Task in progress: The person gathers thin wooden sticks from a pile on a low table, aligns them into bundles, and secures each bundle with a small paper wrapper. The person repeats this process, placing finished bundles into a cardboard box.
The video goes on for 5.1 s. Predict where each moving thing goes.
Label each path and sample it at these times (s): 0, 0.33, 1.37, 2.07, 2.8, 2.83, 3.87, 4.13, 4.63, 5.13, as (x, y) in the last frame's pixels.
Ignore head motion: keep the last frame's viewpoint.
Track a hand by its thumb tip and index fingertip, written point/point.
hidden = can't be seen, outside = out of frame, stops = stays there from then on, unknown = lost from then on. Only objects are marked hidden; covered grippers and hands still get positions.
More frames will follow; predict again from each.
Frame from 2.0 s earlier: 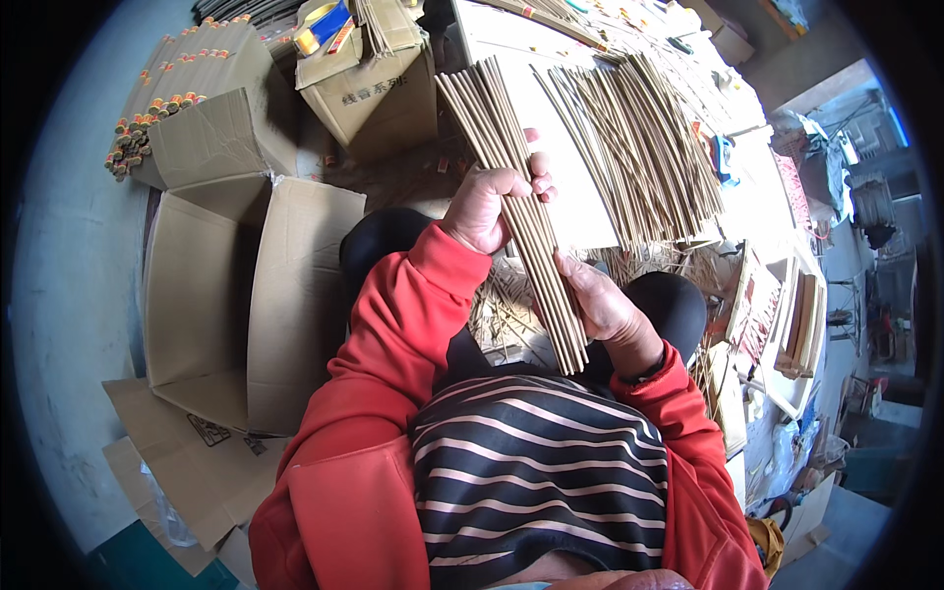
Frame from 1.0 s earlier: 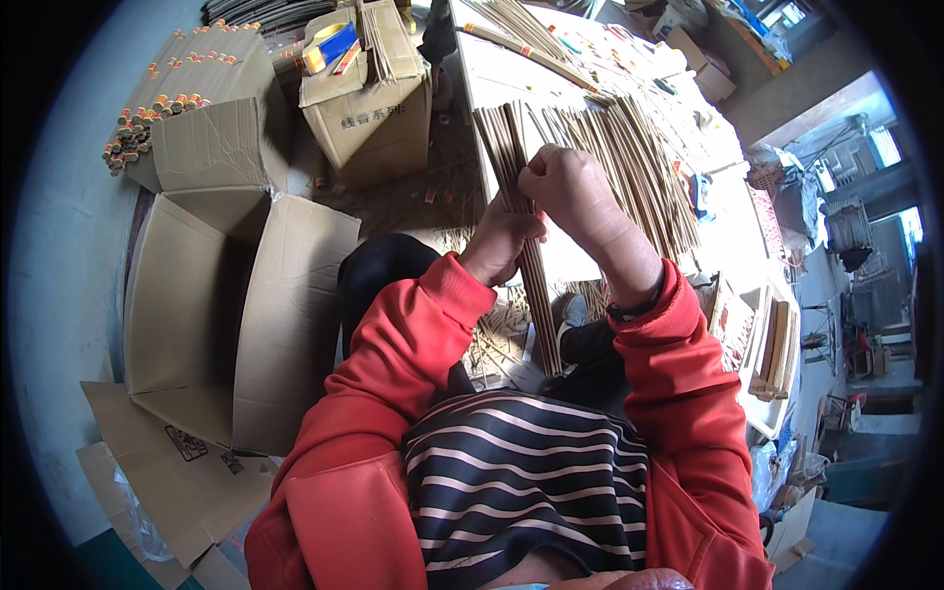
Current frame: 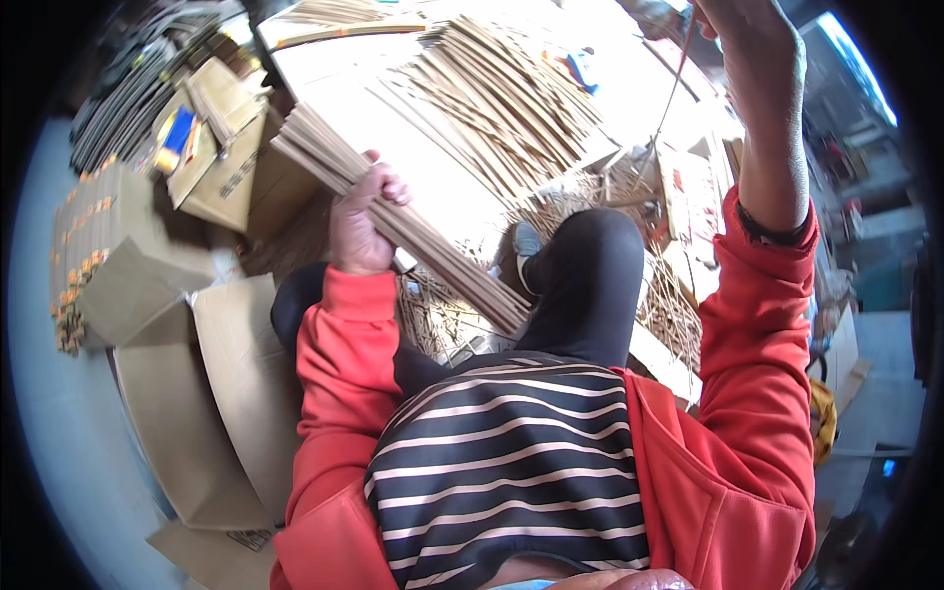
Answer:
bundle of thin wooden sticks: (395, 221) (400, 229) (398, 218) (399, 136) (417, 121) (409, 129) (383, 201) (382, 212) stops
single thin wooden stick: (680, 71) (780, 127) hidden hidden hidden hidden hidden hidden hidden hidden
left hand: (380, 172)/(381, 153) (357, 162)/(367, 160) (358, 148)/(366, 159) (425, 106)/(409, 119) (451, 99)/(442, 99) (437, 93)/(432, 99) (365, 140)/(367, 159) (354, 143)/(359, 162) (354, 141)/(361, 162) (355, 151)/(362, 163)
right hand: outside (769, 161)/(775, 156) (424, 278)/(428, 273) (414, 236)/(418, 224) (404, 205)/(415, 193) (405, 212)/(420, 208) (408, 256)/(415, 248) (405, 269)/(417, 268) (409, 278)/(417, 274) (411, 271)/(425, 270)

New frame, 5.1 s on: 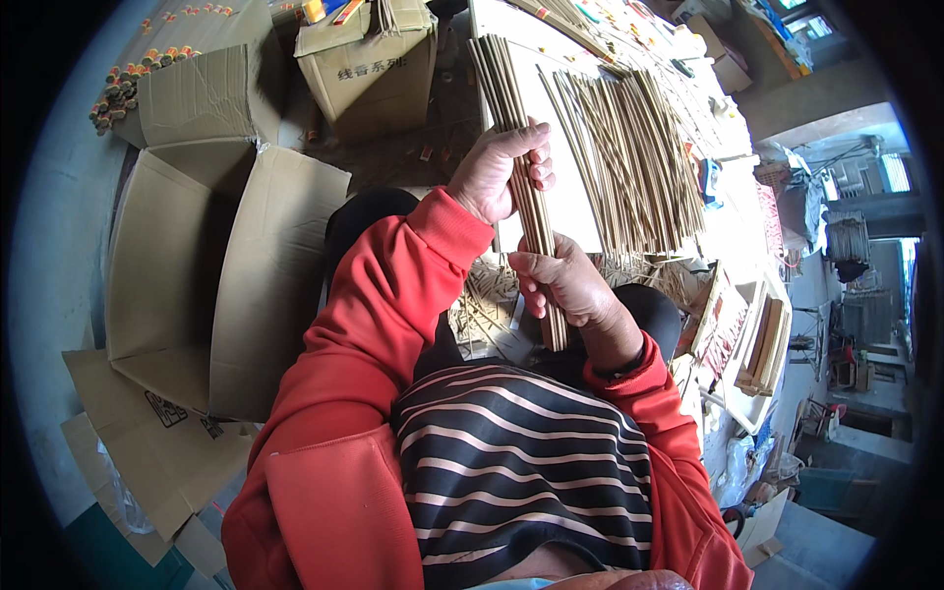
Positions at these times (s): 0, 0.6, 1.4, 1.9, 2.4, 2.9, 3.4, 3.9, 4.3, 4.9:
bundle of thin wooden sticks: (528, 193) (529, 192) (525, 192) (525, 190) (523, 191) (524, 194) (524, 190) (526, 182) (515, 181) (514, 180)
left hand: (542, 126)/(536, 139) (549, 131)/(541, 139) (543, 134)/(536, 141) (544, 132)/(532, 135) (538, 130)/(528, 130) (538, 130)/(528, 137) (545, 146)/(542, 165) (546, 140)/(535, 151) (534, 133)/(531, 142) (530, 130)/(532, 144)
right hand: (514, 256)/(524, 262) (508, 267)/(524, 263) (511, 254)/(525, 261) (509, 258)/(522, 264) (508, 268)/(519, 263) (512, 270)/(524, 271) (515, 253)/(524, 251) (510, 247)/(520, 255) (539, 229)/(549, 229) (534, 229)/(546, 225)

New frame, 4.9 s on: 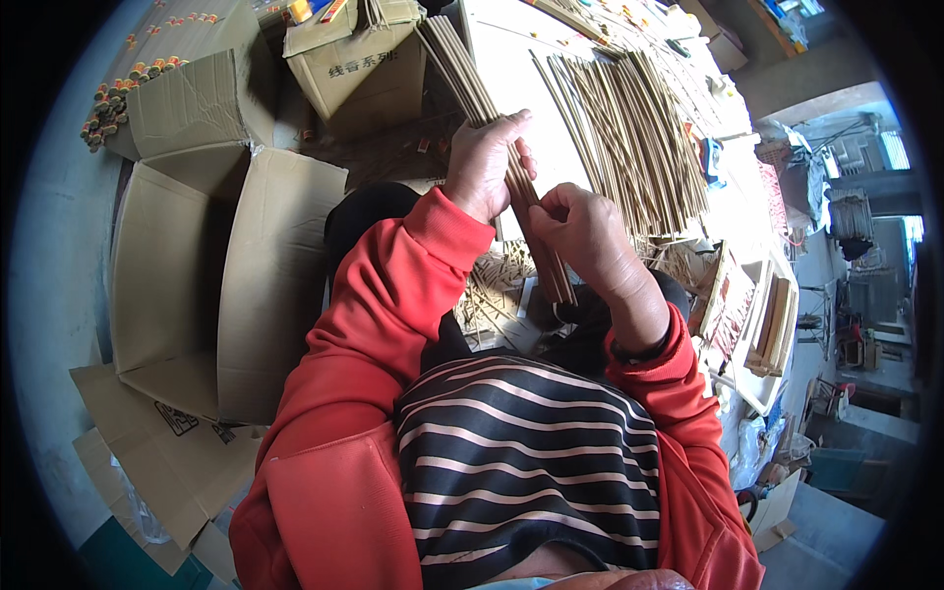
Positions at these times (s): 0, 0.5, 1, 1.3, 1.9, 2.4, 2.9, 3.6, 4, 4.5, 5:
bundle of thin wooden sticks: (512, 167) (477, 144) (482, 144) (489, 144) (484, 154) (502, 145) (498, 143) (496, 143) (485, 135) (425, 115) (478, 126)
few thin wooden sticks: (537, 209) (566, 230) (567, 152) (578, 147) hidden hidden hidden hidden hidden hidden hidden
pair of thin wooden sticks: hidden hidden hidden hidden hidden hidden hidden hidden (520, 184) (590, 229) (561, 148)
left hand: (525, 115)/(528, 129) (460, 75)/(474, 98) (490, 92)/(483, 100) (498, 97)/(491, 99) (490, 91)/(479, 101) (526, 110)/(514, 124) (519, 109)/(509, 118) (517, 108)/(507, 120) (494, 89)/(487, 111) (417, 59)/(416, 83) (491, 85)/(485, 92)
right hand: (535, 215)/(547, 211) (583, 257)/(584, 261) (575, 180)/(585, 188) (579, 153)/(595, 159) (499, 242)/(519, 245) (500, 228)/(519, 230) (518, 215)/(544, 207) (521, 214)/(535, 207) (537, 235)/(545, 237) (624, 305)/(633, 304) (576, 174)/(587, 170)

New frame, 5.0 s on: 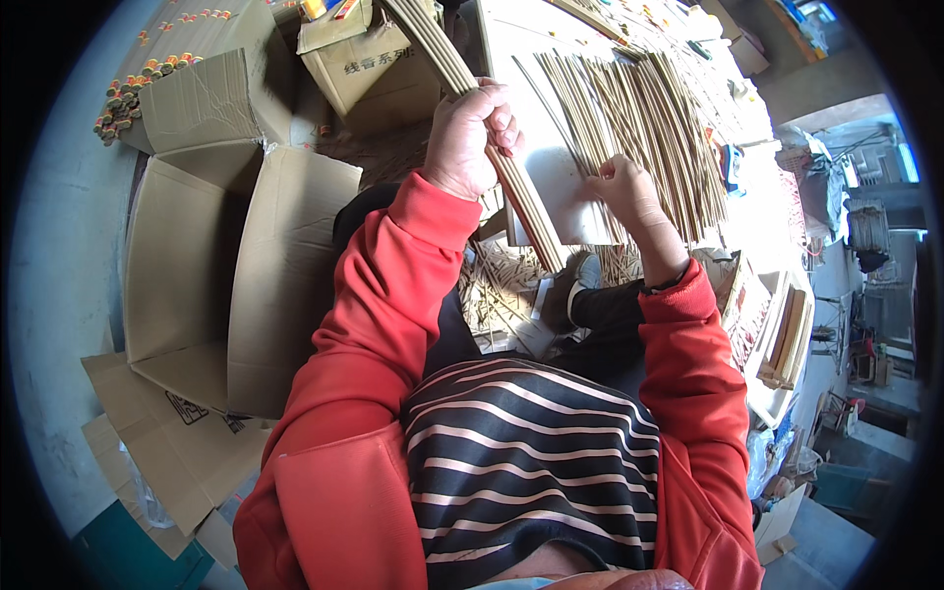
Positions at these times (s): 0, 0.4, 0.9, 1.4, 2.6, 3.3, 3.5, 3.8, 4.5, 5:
bundle of thin wooden sticks: (490, 130) (511, 147) (499, 157) (501, 157) (503, 157) (587, 83) (591, 98) (587, 104) (555, 126) (564, 154)
left hand: (504, 87)/(498, 95) (529, 104)/(528, 111) (495, 81)/(490, 99) (500, 91)/(495, 103) (477, 55)/(471, 81) (709, 48)/(688, 57) (715, 96)/(684, 96) (691, 97)/(670, 95) (582, 44)/(574, 63) (556, 43)/(559, 63)
right hand: (593, 178)/(604, 174) (514, 231)/(525, 248) (511, 251)/(525, 259) (523, 232)/(547, 234) (535, 275)/(532, 265) (538, 169)/(545, 162) (538, 173)/(545, 165) (540, 170)/(548, 163) (546, 227)/(546, 219) (552, 250)/(551, 253)

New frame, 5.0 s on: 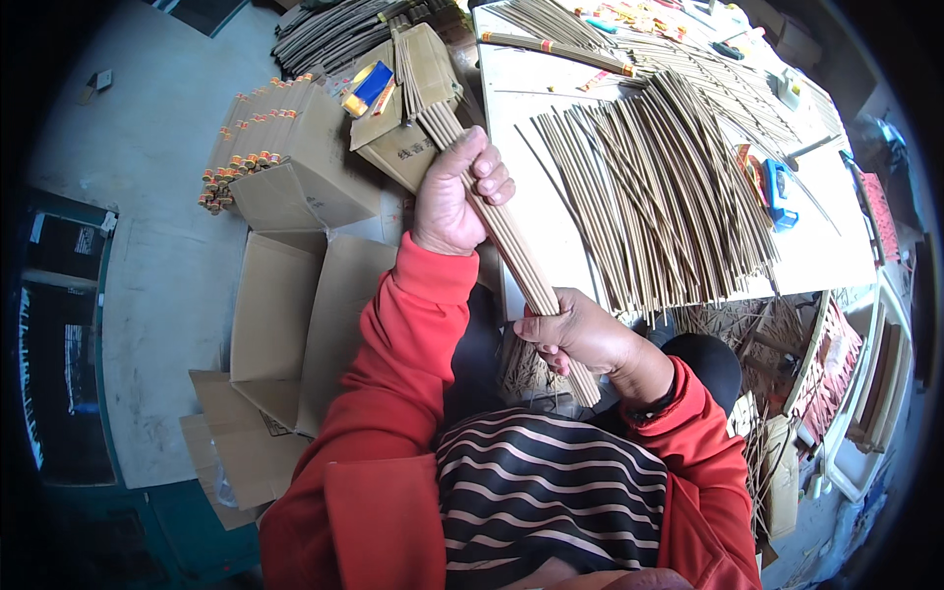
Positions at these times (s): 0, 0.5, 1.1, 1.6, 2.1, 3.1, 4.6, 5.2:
bundle of thin wooden sticks: (506, 236) (507, 227) (513, 226) (514, 224) (507, 220) (509, 212) (406, 299) (422, 326)
left hand: (468, 131)/(475, 150) (491, 140)/(485, 166) (515, 164)/(510, 187) (516, 167)/(508, 189) (506, 163)/(502, 183) (554, 205)/(532, 221) (311, 204)/(321, 226) (404, 230)/(404, 261)
right hand: (516, 328)/(523, 329) (523, 311)/(534, 316) (524, 306)/(527, 313) (524, 300)/(532, 300) (525, 303)/(535, 304) (520, 273)/(529, 249) (495, 382)/(515, 366) (498, 443)/(500, 434)

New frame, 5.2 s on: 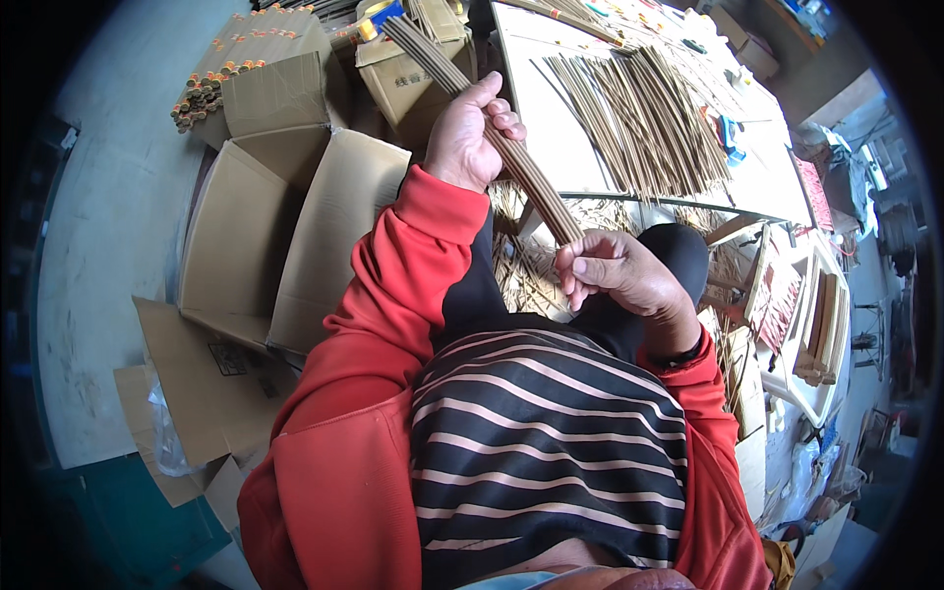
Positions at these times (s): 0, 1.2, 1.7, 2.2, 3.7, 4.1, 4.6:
bundle of thin wooden sticks: (504, 145) (523, 143) (529, 144) (590, 94) (574, 75) (576, 70) (595, 53)
small red-orange paper wrapper: hidden hidden hidden hidden hidden (701, 118) (715, 76)
left hand: (496, 73)/(487, 97) (495, 34)/(488, 50) (527, 58)/(520, 78) (640, 85)/(616, 89) (596, 67)/(581, 79) (601, 72)/(584, 80) (629, 67)/(604, 69)
right hand: (575, 256)/(563, 262) (577, 247)/(581, 264) (547, 255)/(549, 258) (547, 135)/(554, 110) (730, 144)/(737, 144) (703, 124)/(714, 130) (717, 84)/(717, 90)

